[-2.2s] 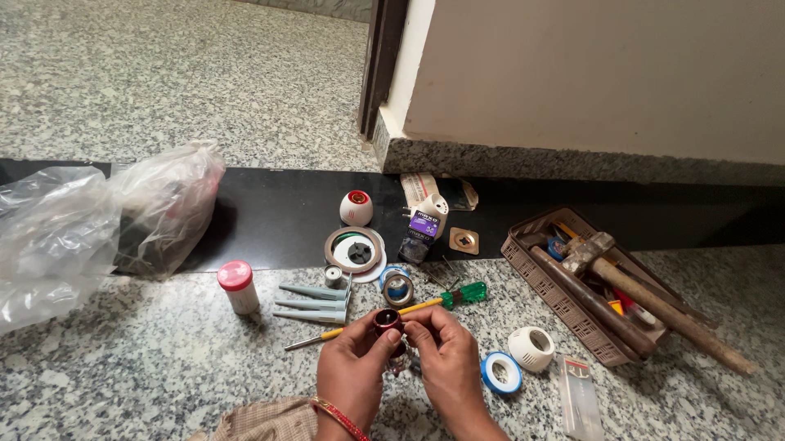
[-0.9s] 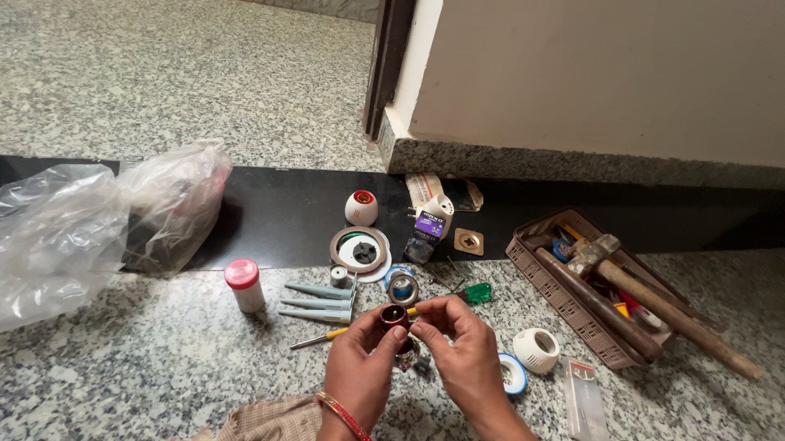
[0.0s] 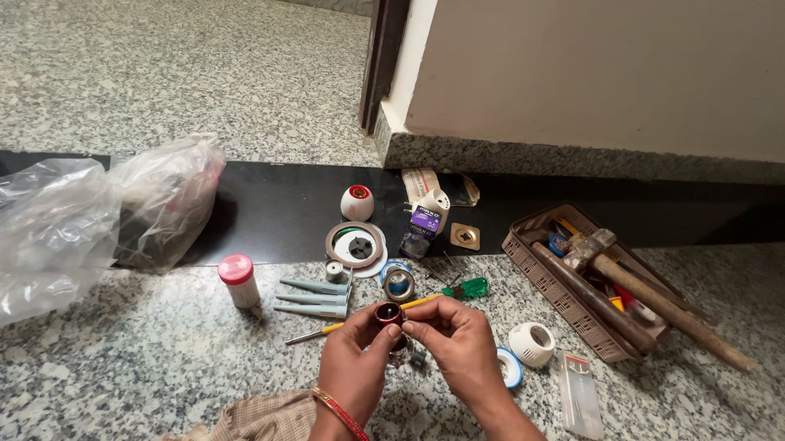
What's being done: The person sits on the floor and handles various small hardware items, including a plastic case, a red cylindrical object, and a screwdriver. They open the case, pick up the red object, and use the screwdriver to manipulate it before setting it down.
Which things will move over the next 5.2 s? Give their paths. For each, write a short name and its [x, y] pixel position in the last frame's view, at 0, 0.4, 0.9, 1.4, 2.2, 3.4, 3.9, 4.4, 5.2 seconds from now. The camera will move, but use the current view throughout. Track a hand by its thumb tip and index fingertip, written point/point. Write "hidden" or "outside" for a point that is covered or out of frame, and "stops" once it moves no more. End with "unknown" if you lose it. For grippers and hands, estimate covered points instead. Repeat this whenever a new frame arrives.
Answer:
right hand: [407, 325]/[403, 316] [408, 322]/[405, 314] [409, 320]/[406, 314] [408, 321]/[402, 312] [410, 318]/[407, 314] [407, 319]/[404, 316] [409, 320]/[407, 315] [407, 322]/[410, 307] [411, 319]/[411, 301]

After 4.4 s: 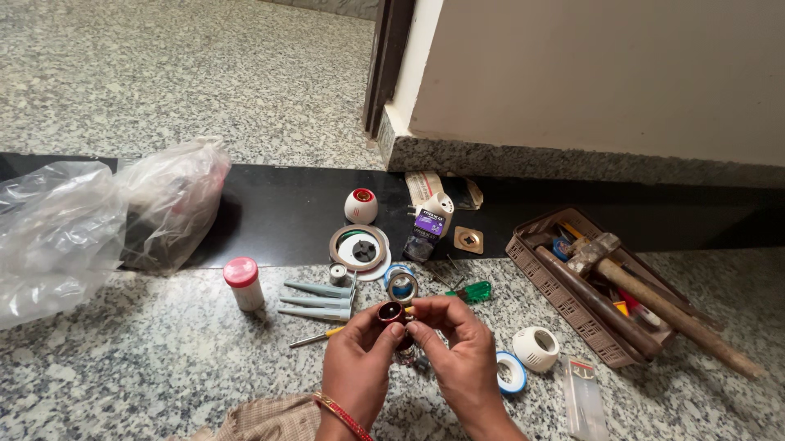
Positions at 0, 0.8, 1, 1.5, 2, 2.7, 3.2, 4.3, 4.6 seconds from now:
red cylindrical finial with clear crystal bead: [396, 328] [400, 331] [405, 337] [406, 348] [405, 345] [401, 342] [400, 339] [400, 331] [399, 328]
left hand: [398, 327]/[395, 307] [400, 327]/[399, 307] [393, 325]/[400, 317] [390, 329]/[402, 325] [396, 330]/[397, 319] [396, 334]/[396, 318] [397, 330]/[394, 313] [403, 333]/[399, 310] [403, 332]/[397, 306]
right hand: [411, 325]/[413, 309] [415, 322]/[415, 304] [424, 310]/[421, 302] [414, 324]/[411, 318] [413, 329]/[411, 321] [413, 333]/[411, 322] [416, 326]/[416, 314] [416, 317]/[421, 328] [420, 317]/[418, 334]

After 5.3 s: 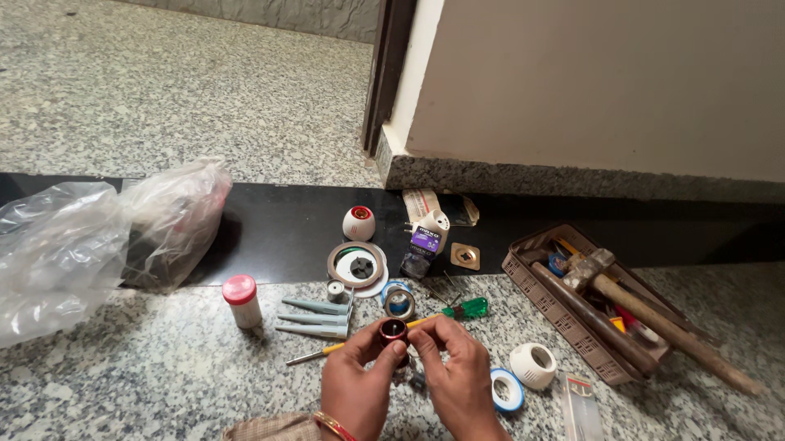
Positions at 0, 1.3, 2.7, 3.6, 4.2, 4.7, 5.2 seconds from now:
red cylindrical finial with clear crystal bead: [395, 341] [397, 351] [420, 362] [398, 351] [399, 356] [453, 375] [425, 359]
left hand: [399, 344]/[395, 320] [363, 343]/[375, 350] [435, 375]/[422, 338] [414, 364]/[404, 327] [408, 367]/[399, 328] [466, 401]/[455, 357] [427, 369]/[416, 341]
right hand: [414, 330]/[414, 335] [418, 336]/[406, 339] [438, 330]/[423, 348] [419, 340]/[403, 335] [407, 339]/[400, 346] [443, 340]/[436, 359] [437, 337]/[428, 350]

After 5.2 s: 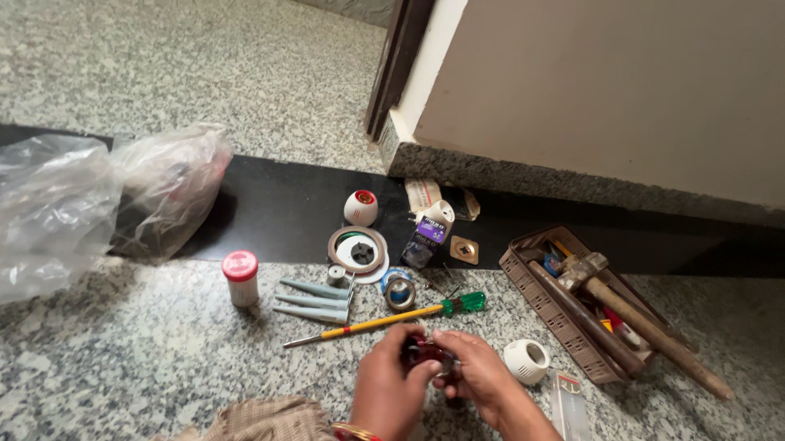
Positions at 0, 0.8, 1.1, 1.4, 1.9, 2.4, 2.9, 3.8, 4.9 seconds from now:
red cylindrical finial with clear crystal bead: [428, 355] [413, 336] [408, 340] [407, 344] [412, 347] [405, 341] [407, 345] [423, 363] [394, 358]
left hand: [433, 365]/[422, 337] [384, 336]/[400, 332] [372, 336]/[390, 344] [374, 339]/[395, 352] [381, 340]/[397, 361] [376, 330]/[396, 353] [385, 335]/[401, 359] [403, 351]/[404, 357] [391, 348]/[397, 340]
right hand: [440, 333]/[430, 346] [442, 323]/[424, 323] [442, 324]/[418, 328] [437, 331]/[428, 322] [446, 332]/[437, 325] [440, 322]/[430, 326] [435, 330]/[426, 324] [455, 353]/[435, 339] [415, 335]/[409, 349]

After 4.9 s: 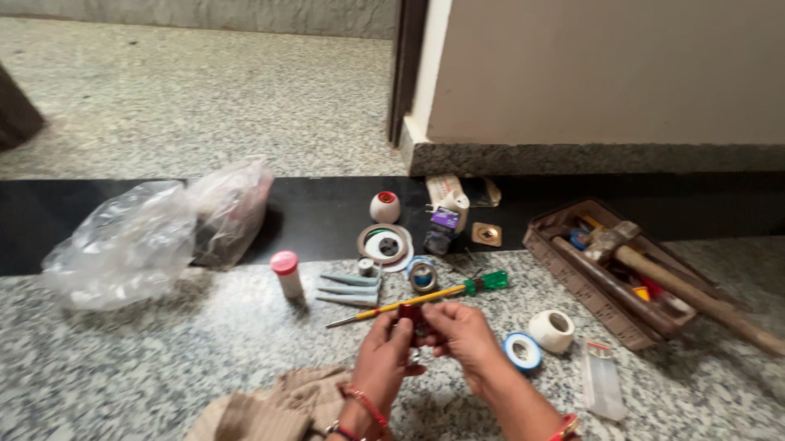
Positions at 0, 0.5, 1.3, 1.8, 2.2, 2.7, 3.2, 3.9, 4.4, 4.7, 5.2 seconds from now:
red cylindrical finial with clear crystal bead: [411, 330] [411, 331] [407, 332] [394, 315] [402, 315] [402, 313] [405, 314] [401, 313] [401, 313] [403, 313] [394, 308]
left hand: [406, 320]/[414, 314] [404, 321]/[412, 315] [397, 308]/[409, 301] [397, 320]/[398, 305] [408, 328]/[405, 303] [409, 316]/[405, 302] [411, 318]/[406, 304] [406, 318]/[401, 306] [403, 321]/[403, 306] [404, 324]/[405, 306] [400, 317]/[400, 301]
right hand: [428, 308]/[424, 321] [430, 306]/[427, 320] [410, 308]/[392, 305] [439, 287]/[429, 302] [428, 298]/[424, 313] [428, 300]/[420, 318] [429, 300]/[425, 314] [424, 308]/[419, 306] [426, 304]/[428, 319] [427, 296]/[415, 322] [411, 306]/[412, 305]

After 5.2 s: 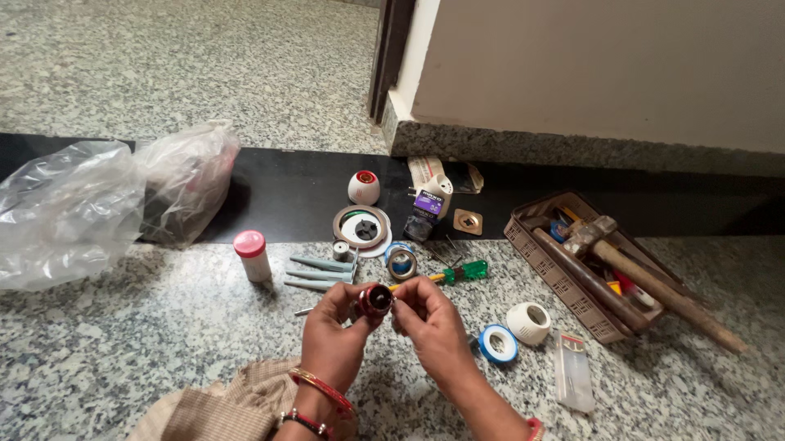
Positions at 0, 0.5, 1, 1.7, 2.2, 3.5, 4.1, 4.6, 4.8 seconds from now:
red cylindrical finial with clear crystal bead: [373, 301] [374, 305] [373, 303] [377, 317] [378, 316] [380, 320] [385, 317] stops
left hand: [379, 311]/[379, 294] [376, 314]/[377, 296] [378, 317]/[372, 299] [382, 329]/[376, 310] [385, 326]/[379, 308] [383, 328]/[378, 308] [390, 322]/[383, 308] stops
right hand: [392, 301]/[392, 299] [400, 293]/[396, 307] [393, 301]/[395, 297] [401, 292]/[391, 315] [397, 294]/[394, 305] [399, 293]/[399, 303] [404, 287]/[398, 302] [402, 290]/[399, 300] [403, 294]/[399, 298]

